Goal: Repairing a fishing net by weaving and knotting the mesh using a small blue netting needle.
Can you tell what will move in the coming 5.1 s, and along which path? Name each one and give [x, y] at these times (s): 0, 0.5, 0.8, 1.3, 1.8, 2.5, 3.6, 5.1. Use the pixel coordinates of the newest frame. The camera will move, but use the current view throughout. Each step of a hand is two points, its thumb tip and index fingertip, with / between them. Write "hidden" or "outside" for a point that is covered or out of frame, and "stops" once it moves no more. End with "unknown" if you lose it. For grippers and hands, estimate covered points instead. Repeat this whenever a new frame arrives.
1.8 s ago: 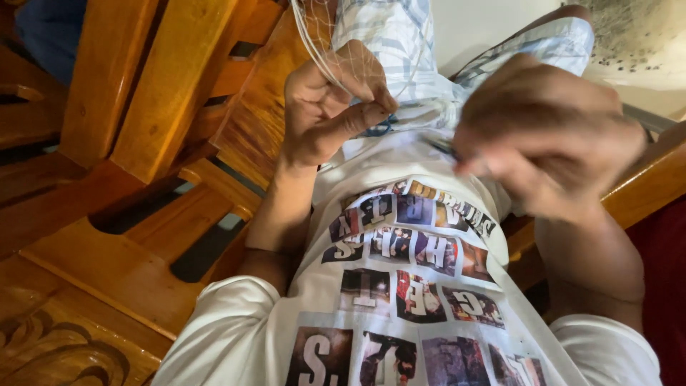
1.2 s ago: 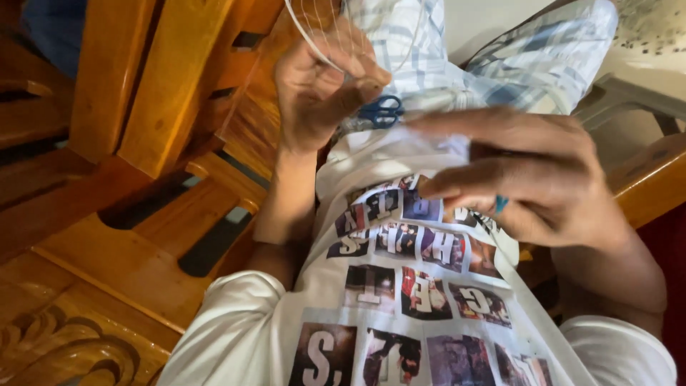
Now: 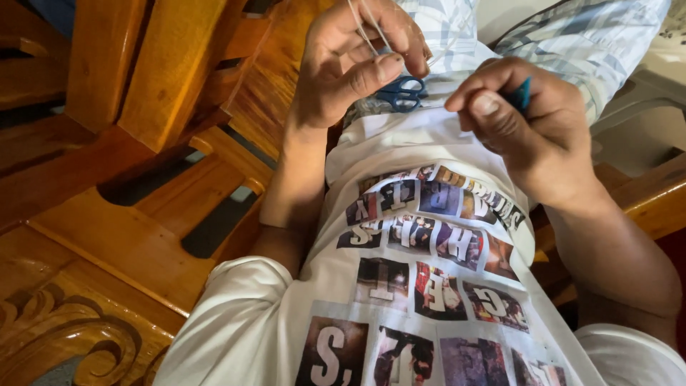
blue netting needle: [521, 95] [475, 103] [521, 90] [511, 237] [462, 197] [546, 127] [570, 107] [549, 34]
clear fishing net with white cord: [386, 32] [393, 27] [388, 24] [368, 41] [377, 38] [394, 38] [422, 46] [433, 35]
left hand: [398, 66]/[404, 50] [436, 62]/[435, 62] [422, 53]/[420, 54] [429, 128]/[404, 104] [398, 97]/[406, 90] [405, 91]/[414, 70] [424, 82]/[431, 62] [433, 51]/[445, 40]
right hand: [476, 99]/[456, 107] [437, 105]/[416, 118] [471, 99]/[450, 114] [454, 236]/[428, 214] [482, 176]/[437, 185] [501, 124]/[468, 121] [514, 86]/[500, 71] [478, 30]/[466, 40]

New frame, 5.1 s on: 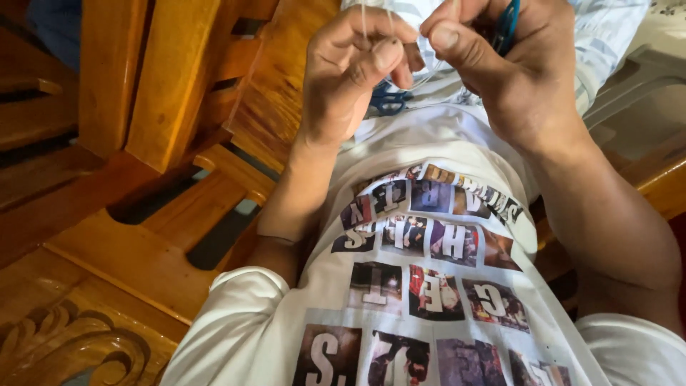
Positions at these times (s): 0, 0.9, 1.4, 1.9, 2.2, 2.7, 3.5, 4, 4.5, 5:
blue netting needle: [507, 26] [431, 245] [429, 270] [422, 168] [418, 102] [393, 118] [430, 202] [420, 217] [414, 208] [463, 238]
clear fishing net with white cord: [394, 38] [398, 76] [372, 59] [352, 55] [359, 62] [352, 56] [333, 76] [334, 86] [348, 80] [351, 76]
left hand: [394, 54]/[407, 41] [397, 133]/[399, 133] [394, 142]/[387, 130] [370, 111]/[383, 126] [380, 106]/[399, 126] [361, 117]/[382, 136] [331, 119]/[364, 129] [332, 111]/[359, 127] [349, 102]/[366, 111] [379, 121]/[364, 124]
right hand: [435, 29]/[430, 39] [393, 210]/[382, 191] [391, 243]/[369, 215] [461, 197]/[460, 114] [451, 89]/[450, 102] [409, 115]/[404, 118] [408, 152]/[415, 140] [420, 167]/[409, 153] [442, 159]/[396, 152] [417, 226]/[405, 204]

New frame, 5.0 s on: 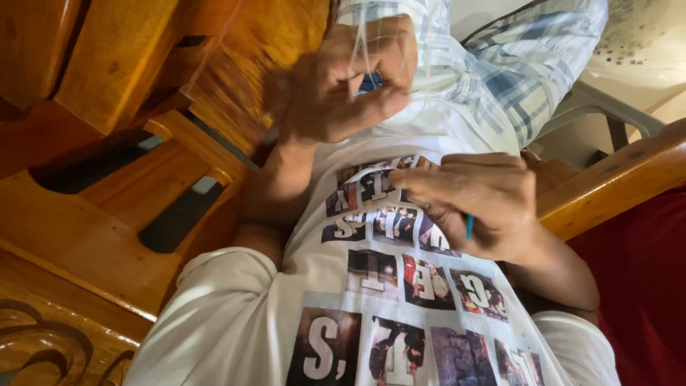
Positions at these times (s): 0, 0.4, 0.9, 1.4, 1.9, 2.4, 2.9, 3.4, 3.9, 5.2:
blue netting needle: [468, 225] [444, 162] [410, 72] [411, 88] [489, 134] [450, 114] [440, 140] [454, 195] hidden [454, 132]
clear fishing net with white cord: [381, 45] [376, 41] [375, 56] [361, 10] [356, 26] [364, 15] [385, 26] [385, 19] [381, 19] [372, 26]
left hand: [405, 98]/[383, 101] [395, 92]/[389, 103] [379, 86]/[386, 98] [372, 84]/[372, 99] [374, 77]/[375, 79] [394, 45]/[408, 34] [386, 76]/[375, 85] [420, 66]/[388, 84] [400, 52]/[394, 81] [395, 48]/[395, 72]
right hand: [421, 213]/[413, 189] [453, 173]/[435, 96] [424, 68]/[441, 61] [412, 85]/[354, 104] [444, 128]/[471, 126] [443, 96]/[438, 90] [451, 118]/[423, 121] [433, 166]/[414, 161] [496, 131]/[453, 64] [432, 135]/[436, 94]

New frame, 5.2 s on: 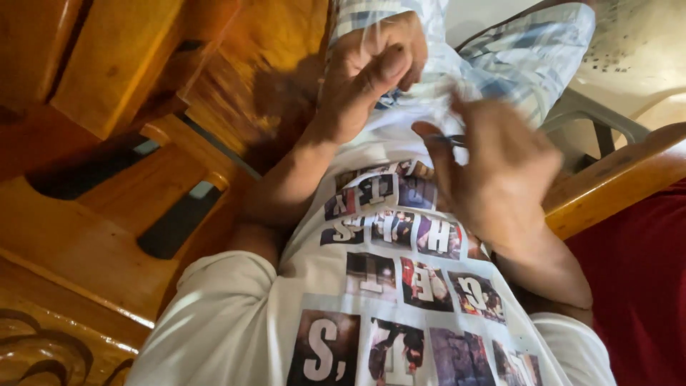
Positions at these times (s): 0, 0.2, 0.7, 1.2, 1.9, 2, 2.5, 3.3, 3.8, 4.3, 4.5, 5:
blue netting needle: [454, 139] hidden hidden hidden [429, 153] [456, 123] [466, 110] [532, 44] outside [647, 18] outside [674, 46]
blue-handled scissors: [386, 100] [386, 100] [386, 100] [400, 117] [418, 140] [420, 142] [419, 124] [488, 101] [523, 42] [564, 61] [604, 54] [559, 75]
clear fishing net with white cord: [381, 38] [379, 32] [355, 8] [364, 13] [365, 15] [369, 9] [387, 19] [368, 25] outside outside outside outside
left hand: [403, 60]/[401, 82] [421, 64]/[385, 84] [388, 22]/[365, 52] [389, 10]/[377, 49] [380, 20]/[372, 61] [382, 35]/[384, 70] [407, 48]/[411, 82] [381, 32]/[382, 62] outside outside outside outside
right hand: [434, 143]/[437, 102] [398, 151]/[372, 146] [399, 117]/[378, 114] [345, 90]/[343, 73] [386, 158]/[378, 159] [399, 128]/[391, 123] [401, 114]/[406, 105] [492, 34]/[463, 63] outside outside outside outside/[634, 23]

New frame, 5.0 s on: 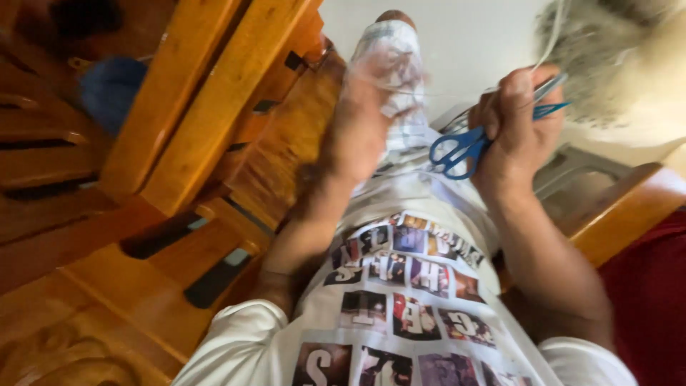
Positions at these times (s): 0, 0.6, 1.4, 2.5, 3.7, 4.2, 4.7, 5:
blue netting needle: [548, 109] [468, 93] hidden [627, 66] [501, 91] [465, 130] [466, 108] [480, 126]
blue-handled scissors: [480, 137] [437, 141] hidden [408, 166] stops
clear fishing net with white cord: [551, 38] [342, 83] [296, 61] [357, 68] [315, 58] [358, 63] [367, 82] [378, 114]
left hand: [363, 92]/[377, 56] [362, 116]/[386, 96] [326, 97]/[310, 86] [395, 132]/[401, 126] [357, 116]/[354, 110] [396, 121]/[396, 113] [393, 130]/[392, 120] [392, 134]/[370, 108]
right hand: [520, 78]/[520, 99] [459, 89]/[427, 78] [370, 147]/[360, 146] [658, 47]/[587, 79] [437, 97]/[446, 96] [408, 122]/[408, 93] [421, 108]/[422, 106] [429, 120]/[432, 119]

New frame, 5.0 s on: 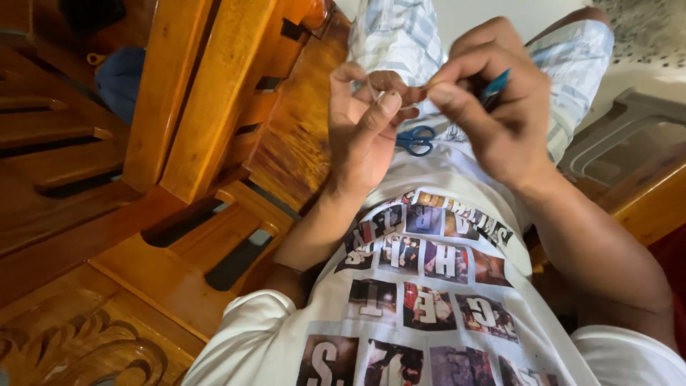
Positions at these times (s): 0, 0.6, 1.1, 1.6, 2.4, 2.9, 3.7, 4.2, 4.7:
blue netting needle: [494, 88] [489, 126] [503, 118] [502, 111] [443, 112] [447, 122] [413, 149] [422, 118] [651, 212]
clear fishing net with white cord: [373, 84] [367, 73] [363, 66] [372, 58] [374, 72] [368, 75] [348, 60] [347, 66] [336, 67]
left hand: [391, 105]/[366, 77] [413, 127]/[421, 112] [419, 115]/[423, 98] [416, 98]/[420, 80] [420, 129]/[424, 121] [417, 134]/[425, 125] [396, 110]/[402, 100] [402, 116]/[408, 107] [402, 121]/[412, 118]
right hand: [431, 86]/[436, 84] [450, 104]/[449, 103] [457, 97]/[454, 95] [450, 88]/[448, 83] [447, 111]/[454, 103] [411, 144]/[417, 122] [409, 149]/[454, 106] [417, 122]/[451, 91] [577, 199]/[575, 220]

